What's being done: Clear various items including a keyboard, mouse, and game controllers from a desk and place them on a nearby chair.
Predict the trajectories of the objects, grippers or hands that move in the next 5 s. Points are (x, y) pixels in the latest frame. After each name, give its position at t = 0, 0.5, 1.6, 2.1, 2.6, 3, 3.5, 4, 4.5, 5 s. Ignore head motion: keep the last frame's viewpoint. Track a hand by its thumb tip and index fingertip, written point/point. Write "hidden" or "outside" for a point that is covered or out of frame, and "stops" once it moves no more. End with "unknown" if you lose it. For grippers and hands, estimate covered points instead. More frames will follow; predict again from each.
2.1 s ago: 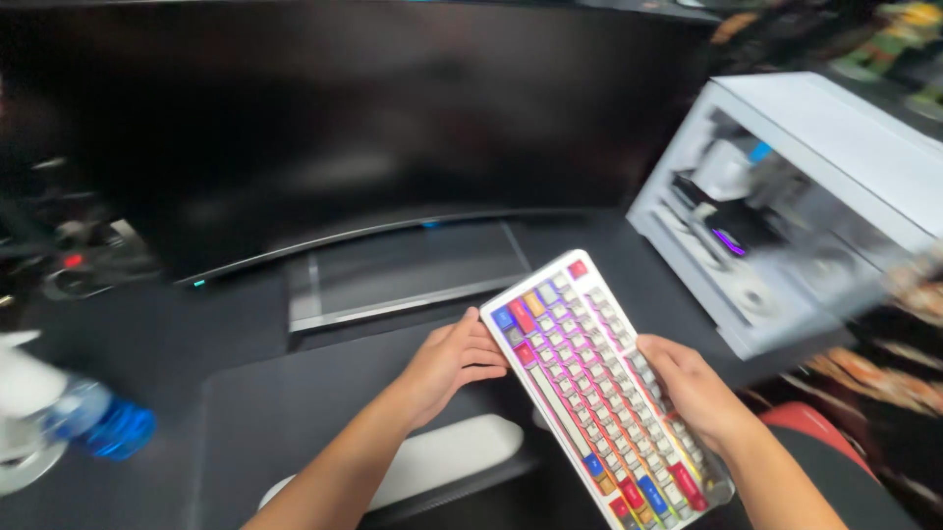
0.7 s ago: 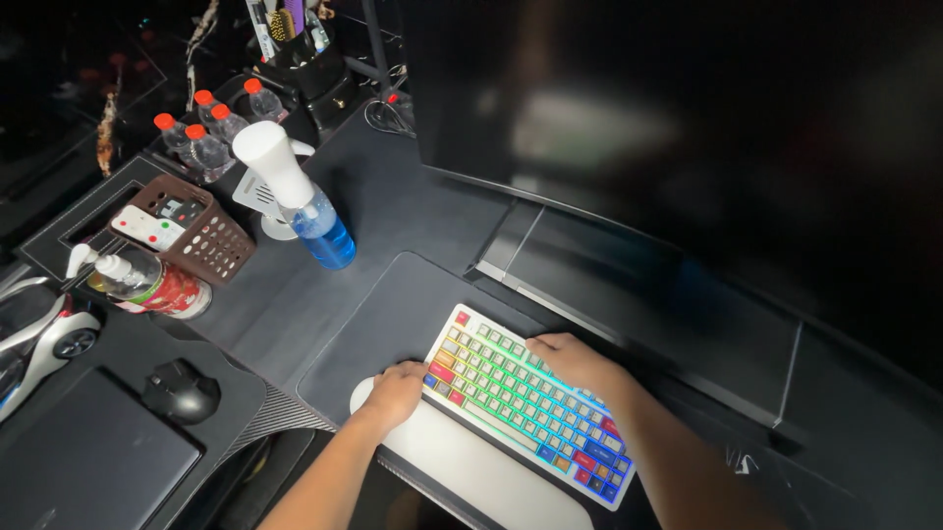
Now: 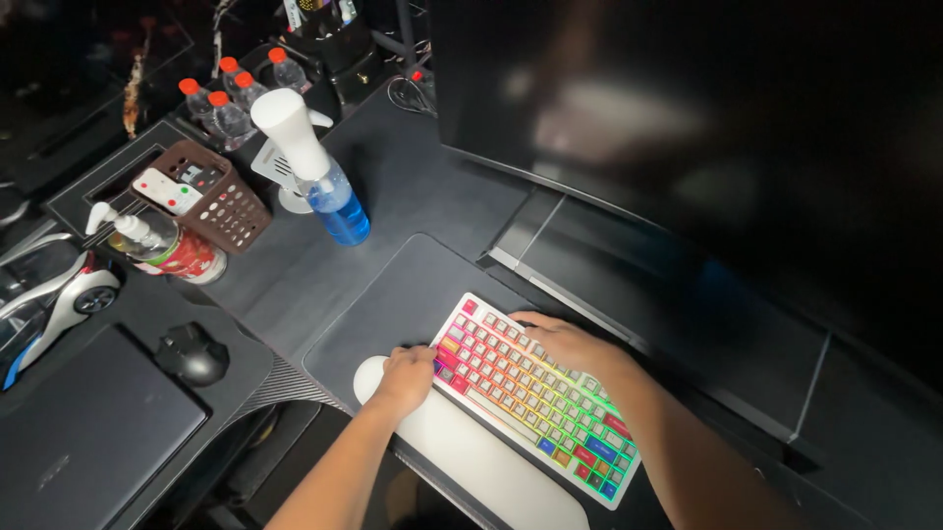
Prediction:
white keyboard with colorful keys: (533, 399) (537, 399) (529, 384) (528, 384) (527, 384) (556, 405) stops
left hand: (428, 348)/(431, 349) (431, 348)/(428, 348) (454, 291)/(463, 314) (457, 289)/(467, 312) (441, 300)/(458, 319) (438, 311)/(450, 323) (570, 325)/(588, 328) outside unknown
right hand: (528, 331)/(508, 323) (529, 328)/(511, 323) (636, 458)/(633, 449) (628, 453)/(631, 443) (630, 455)/(630, 441) (662, 469)/(645, 457) outside outside unknown

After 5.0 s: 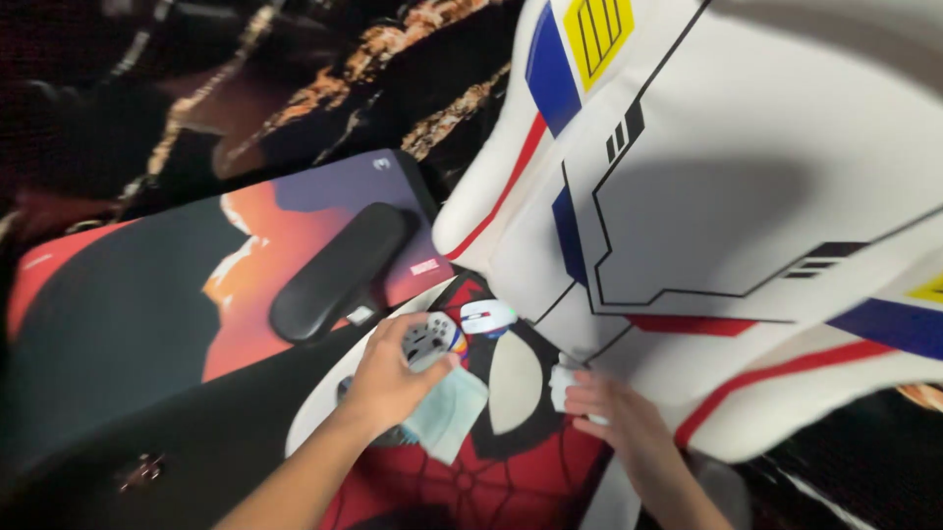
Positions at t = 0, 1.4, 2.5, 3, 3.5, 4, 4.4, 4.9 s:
white and blue mouse: (488, 317) (445, 409) hidden hidden outside outside outside outside
left hand: (450, 354)/(424, 322) (421, 428)/(415, 398) unknown
right hand: (611, 384)/(581, 379) (456, 430)/(424, 376) unknown

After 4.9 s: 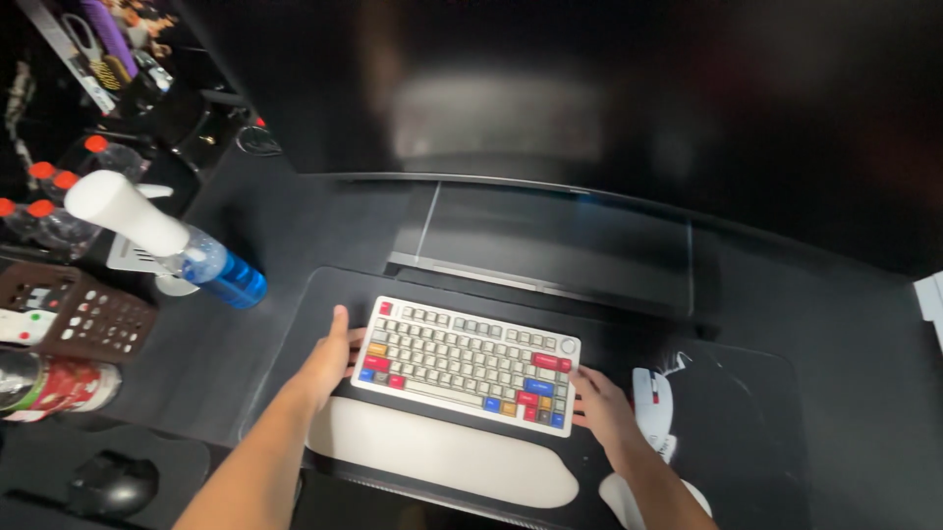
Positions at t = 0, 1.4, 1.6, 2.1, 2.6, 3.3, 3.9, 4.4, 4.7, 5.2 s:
small white wrist rest: (648, 503) (639, 491) stops
left hand: (341, 310)/(374, 333) (643, 447)/(667, 370) (642, 446)/(669, 369) (644, 438)/(650, 355) (602, 361)/(603, 345) outside outside outside outside outside
right hand: (575, 371)/(573, 371) outside/(678, 465) outside/(680, 465) outside/(675, 461) outside unknown

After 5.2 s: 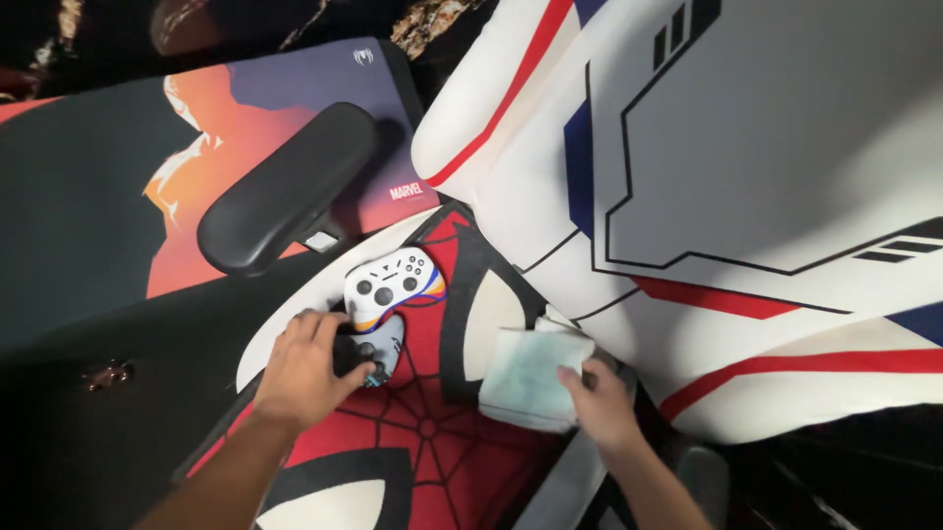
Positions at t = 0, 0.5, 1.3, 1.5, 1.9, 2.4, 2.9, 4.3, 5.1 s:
white, blue and orange game controller: (393, 286) (390, 281) (472, 303) (503, 338) (518, 376) (472, 382) outside hidden hidden
dark gray game controller: (368, 350) (359, 349) (356, 343) (347, 347) (343, 344) (6, 471) hidden hidden hidden
left hand: (368, 365)/(345, 319) (354, 403)/(337, 327) (356, 391)/(368, 299) (358, 392)/(375, 317) (371, 375)/(323, 329) outside unknown
right hand: (561, 374)/(563, 367) (403, 286)/(402, 240) (450, 314)/(468, 277) (484, 347)/(500, 312) (508, 384)/(514, 348) (445, 426)/(446, 392) unknown

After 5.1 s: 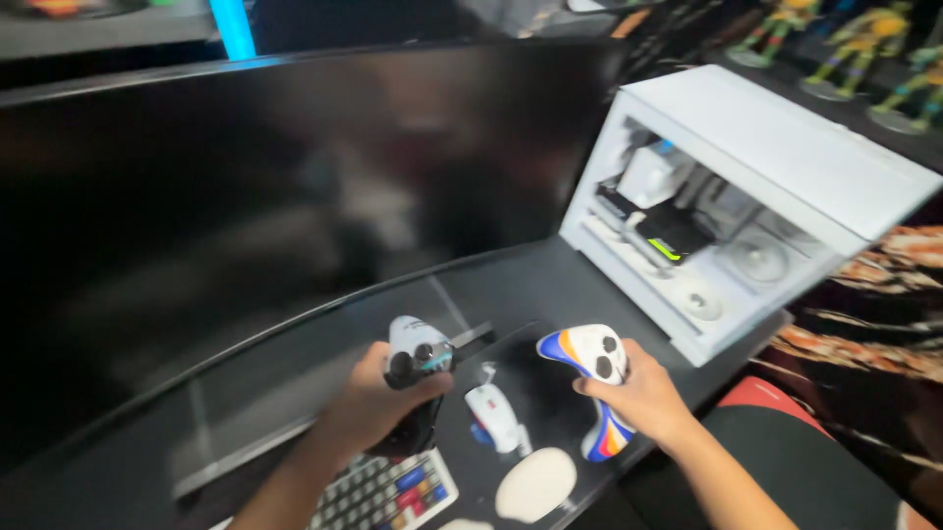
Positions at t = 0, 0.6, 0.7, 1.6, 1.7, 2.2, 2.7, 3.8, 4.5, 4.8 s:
white, blue and orange game controller: (592, 380) (702, 306) (704, 298) (624, 287) (605, 295) (582, 273) (570, 295) (580, 296) stops
dark gray game controller: (414, 380) (617, 304) (632, 307) (651, 326) (651, 326) (651, 326) (651, 317) (625, 323) stops
left hand: (442, 374)/(422, 363) (624, 337)/(590, 306) (640, 340)/(609, 306) (611, 236)/(592, 244) (606, 241)/(597, 263) (568, 247)/(578, 264) (555, 268)/(557, 280) (587, 309)/(574, 277) (600, 302)/(580, 273) (601, 305)/(578, 270)
right hand: (581, 385)/(597, 355) (704, 309)/(718, 279) (709, 302)/(718, 273) (651, 294)/(634, 257) (639, 301)/(613, 262) (669, 300)/(669, 266) (663, 334)/(673, 301) (655, 338)/(627, 296) stops

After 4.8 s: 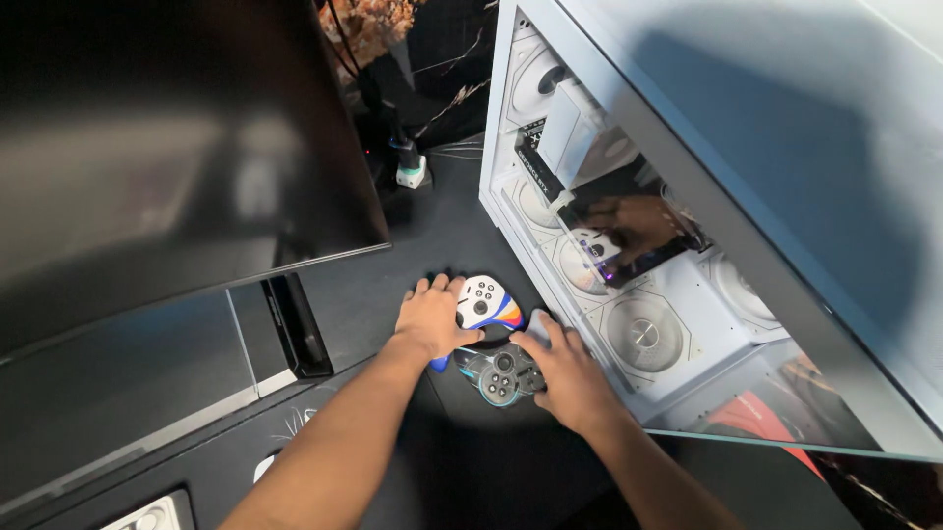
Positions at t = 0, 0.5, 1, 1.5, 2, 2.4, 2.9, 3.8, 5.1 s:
left hand: (475, 340)/(456, 277) (421, 345)/(409, 321) (449, 428)/(469, 408) outside outside outside outside outside outside
right hand: (541, 403)/(511, 335) (535, 412)/(544, 343) outside outside unknown

